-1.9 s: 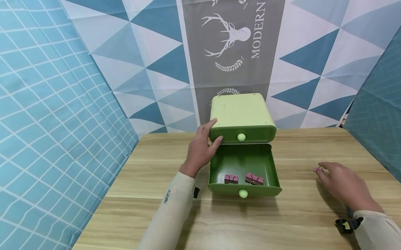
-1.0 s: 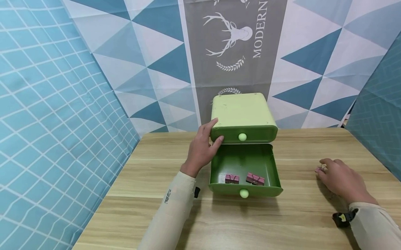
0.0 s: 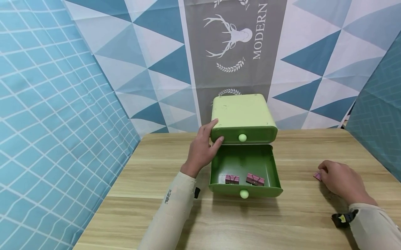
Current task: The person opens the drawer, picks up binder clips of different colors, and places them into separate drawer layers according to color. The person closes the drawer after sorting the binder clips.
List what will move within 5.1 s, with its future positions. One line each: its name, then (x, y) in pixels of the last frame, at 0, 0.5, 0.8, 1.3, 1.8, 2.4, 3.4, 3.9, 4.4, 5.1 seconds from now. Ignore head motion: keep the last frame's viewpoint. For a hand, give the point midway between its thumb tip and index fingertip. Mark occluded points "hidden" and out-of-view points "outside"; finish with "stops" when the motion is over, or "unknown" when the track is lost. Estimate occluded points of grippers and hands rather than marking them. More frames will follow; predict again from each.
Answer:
small pink binder clip: (318, 176) (314, 172) (308, 167) (294, 164) (283, 160) (263, 165) (256, 174) stops
right hand: (321, 172) (315, 168) (308, 164) (295, 160) (283, 156) (262, 161) (254, 165) (267, 162) (285, 165) (310, 170)

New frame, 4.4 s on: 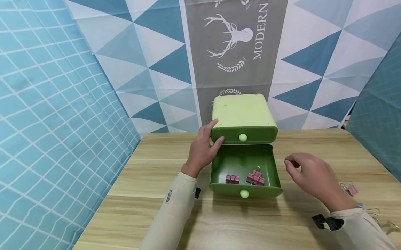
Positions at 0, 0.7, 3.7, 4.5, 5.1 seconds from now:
small pink binder clip: (352, 190) hidden (349, 183) (331, 172) (306, 168)
right hand: (285, 164) (311, 170) (350, 184) (329, 175) (304, 171)

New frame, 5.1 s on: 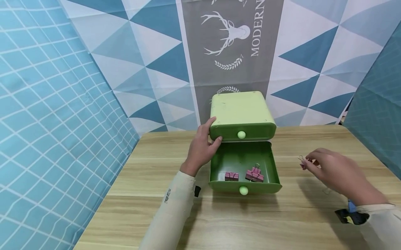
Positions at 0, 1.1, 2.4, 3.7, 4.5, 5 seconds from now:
small pink binder clip: (304, 165) (266, 157) (241, 168) (240, 164) stops
right hand: (302, 167) (266, 157) (242, 163) (241, 189) (238, 199) (239, 195)

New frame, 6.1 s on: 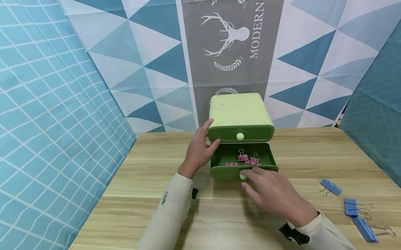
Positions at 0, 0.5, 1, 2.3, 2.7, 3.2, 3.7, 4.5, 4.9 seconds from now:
green drawer with round knob: (242, 164) (242, 161) (241, 158) (238, 152) (233, 155) (233, 155) (233, 155) (233, 155) hidden
green drawer with round knob: (241, 134) (241, 134) (241, 134) (241, 134) (241, 134) (241, 134) (241, 135) (242, 141) (243, 147)
right hand: (238, 180) (238, 177) (237, 171) (235, 160) (236, 155) (233, 149) (233, 142) (235, 156) (236, 168)

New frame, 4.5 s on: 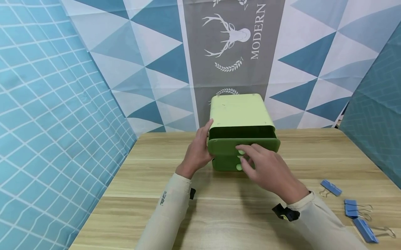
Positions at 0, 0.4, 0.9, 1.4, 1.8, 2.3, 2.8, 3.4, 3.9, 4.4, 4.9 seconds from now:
green drawer with round knob: (242, 142) (244, 147) (245, 152) stops
right hand: (236, 156) (238, 168) (239, 180) (240, 186) (244, 193) (258, 199) (274, 197) (296, 194) (316, 189) (325, 186) (329, 190)

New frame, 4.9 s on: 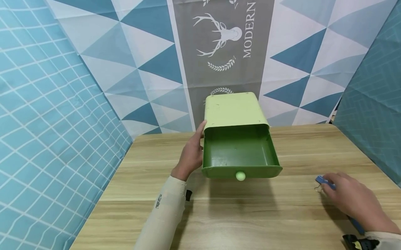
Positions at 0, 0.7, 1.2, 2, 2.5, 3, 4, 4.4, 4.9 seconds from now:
blue binder clip: (325, 183) (322, 184) (319, 183) (310, 178) (300, 168) (290, 158) (282, 145) (276, 139) (256, 140)
right hand: (324, 185) (322, 187) (325, 185) (315, 176) (305, 165) (298, 154) (291, 140) (285, 133) (264, 134)

